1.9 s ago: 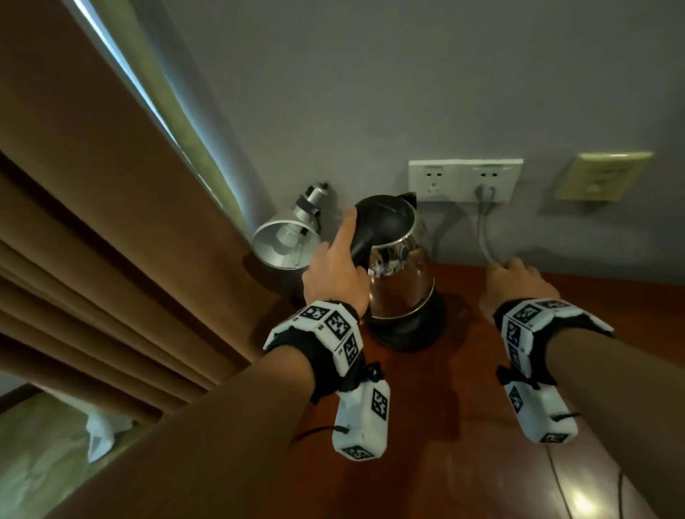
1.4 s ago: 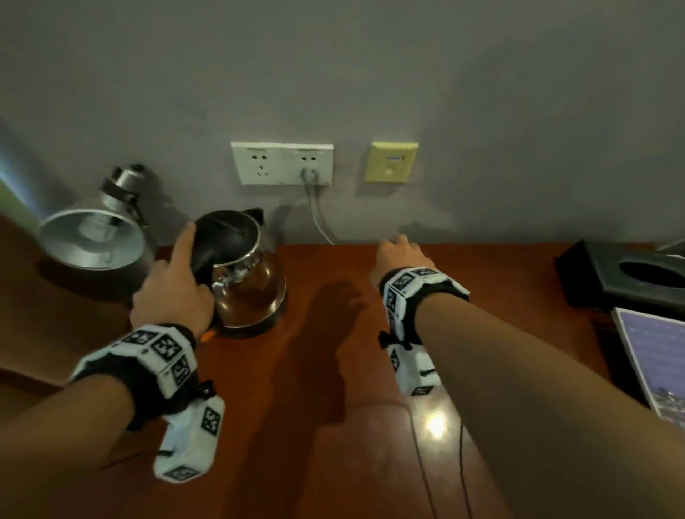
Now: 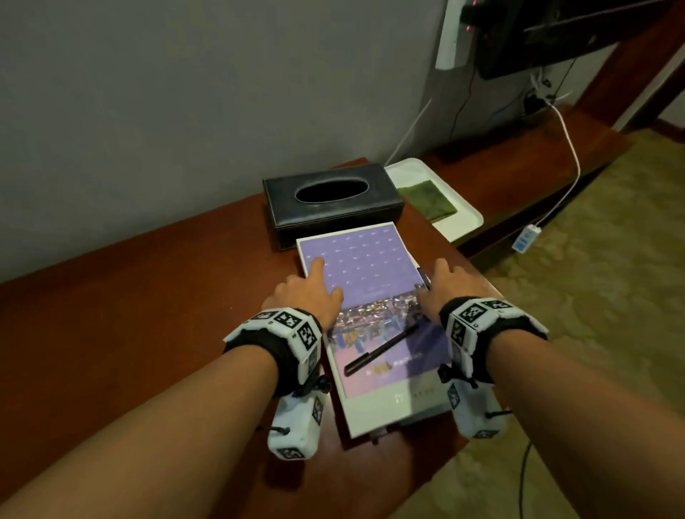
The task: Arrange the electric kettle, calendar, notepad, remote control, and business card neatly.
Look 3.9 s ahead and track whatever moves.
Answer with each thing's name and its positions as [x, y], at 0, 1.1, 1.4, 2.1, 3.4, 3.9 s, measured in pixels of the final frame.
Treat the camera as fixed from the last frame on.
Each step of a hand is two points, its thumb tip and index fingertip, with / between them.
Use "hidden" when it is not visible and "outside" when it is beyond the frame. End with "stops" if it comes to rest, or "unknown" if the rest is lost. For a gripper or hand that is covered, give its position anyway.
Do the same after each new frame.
purple calendar: [375, 319] [371, 316] [367, 320] [326, 328] outside outside
black pen: [380, 350] [376, 338] [393, 284] [368, 275] outside outside
left hand: [338, 286]/[321, 256] [348, 286]/[326, 252] [342, 284]/[320, 251] [289, 301]/[264, 266] outside outside
right hand: [419, 286]/[436, 276] [383, 343]/[388, 328] [404, 295]/[407, 287] [374, 287]/[388, 284] outside outside

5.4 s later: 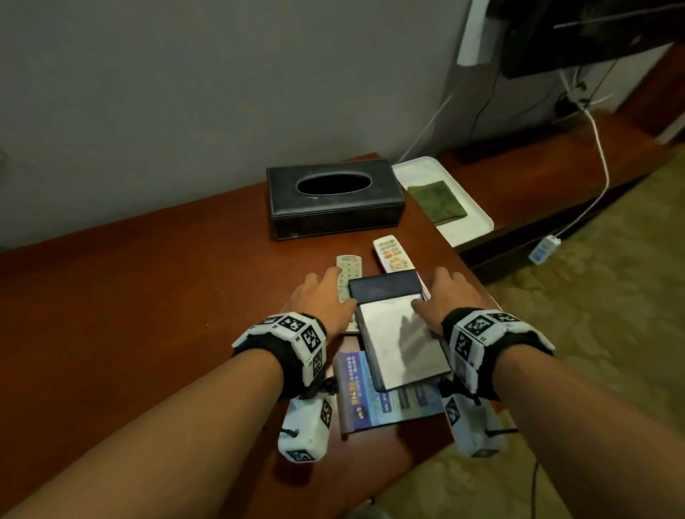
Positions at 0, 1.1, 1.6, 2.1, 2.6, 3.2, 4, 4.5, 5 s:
notepad in dark holder: [398, 330] [426, 313] [352, 287] [104, 306] [44, 317] [38, 313] outside outside outside
grey remote control: [348, 287] [347, 292] [253, 295] outside outside outside stops
left hand: [353, 296]/[339, 271] [363, 278]/[357, 274] [269, 287]/[260, 269] outside outside outside outside outside [40, 320]/[46, 269]
right hand: [415, 301]/[434, 283] [381, 329]/[418, 273] [308, 301]/[342, 239] [41, 335]/[87, 253] outside/[37, 268] outside/[29, 266] outside outside [111, 349]/[148, 305]

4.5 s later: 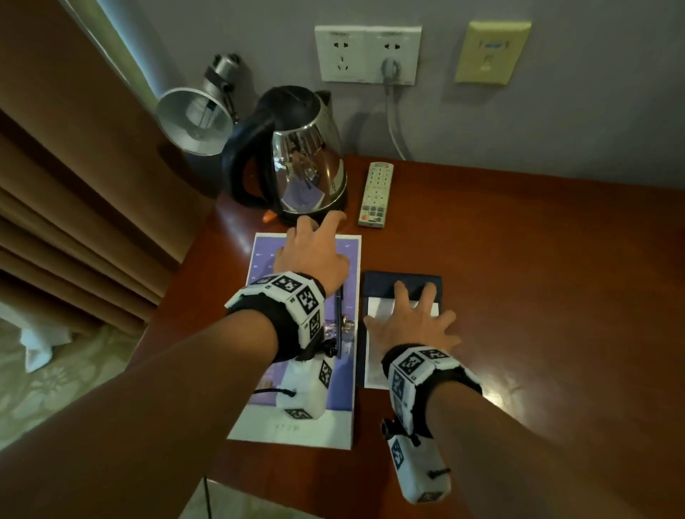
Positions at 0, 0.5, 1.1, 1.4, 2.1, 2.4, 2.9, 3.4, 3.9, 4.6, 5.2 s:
notepad in dark holder: [401, 330] [427, 344] stops
white remote control: outside outside outside outside outside [605, 272] [432, 207] [406, 198] [406, 201] [398, 196] [398, 196]
blue business card: hidden outside outside outside outside outside [549, 212] [476, 183] [436, 186] [453, 189] [453, 189]
left hand: [339, 253]/[340, 213] [570, 256]/[593, 211] outside outside outside [642, 274]/[634, 234] [450, 206]/[452, 175] [422, 198]/[426, 171] [408, 180]/[403, 157] [543, 210]/[541, 176] outside
right hand: [367, 311]/[400, 281] [626, 319]/[664, 292] outside outside outside outside [533, 204]/[518, 186] [473, 174]/[462, 163] [437, 179]/[428, 165] [633, 218]/[637, 192] outside

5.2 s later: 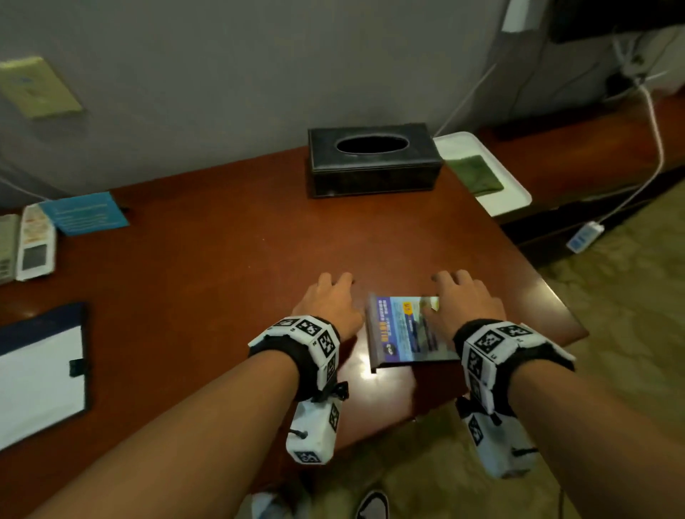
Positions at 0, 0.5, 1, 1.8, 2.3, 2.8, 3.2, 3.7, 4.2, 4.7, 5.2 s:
blue business card: [86, 214] [86, 214] [86, 214] [86, 214] [101, 214] [111, 212] [113, 211] [71, 202] [88, 204] stops
acrylic sign stand with blue leaflet: [412, 331] [423, 330] [368, 266] [152, 168] [137, 162] [143, 160] [146, 161] stops
black leather tissue box: [372, 158] [372, 158] [372, 158] [372, 158] [372, 158] [372, 158] [372, 158] [372, 158] [382, 160] [371, 173] [317, 147]
left hand: [359, 306]/[352, 275] [384, 318]/[380, 301] [320, 275]/[312, 261] [97, 209]/[86, 193] [84, 201]/[81, 174] [89, 194]/[94, 181] [93, 195]/[96, 180] [113, 186]/[104, 177] [246, 170]/[237, 160] [371, 169]/[369, 142] [314, 144]/[313, 115]
right hand: [419, 299]/[430, 278] [427, 339]/[440, 311] [405, 247]/[435, 222] [170, 136]/[170, 134] [155, 131]/[151, 129] [167, 140]/[155, 127] [155, 137]/[155, 128] [186, 150]/[190, 113] [301, 157]/[314, 128] [397, 169]/[386, 143] [339, 138]/[325, 111]

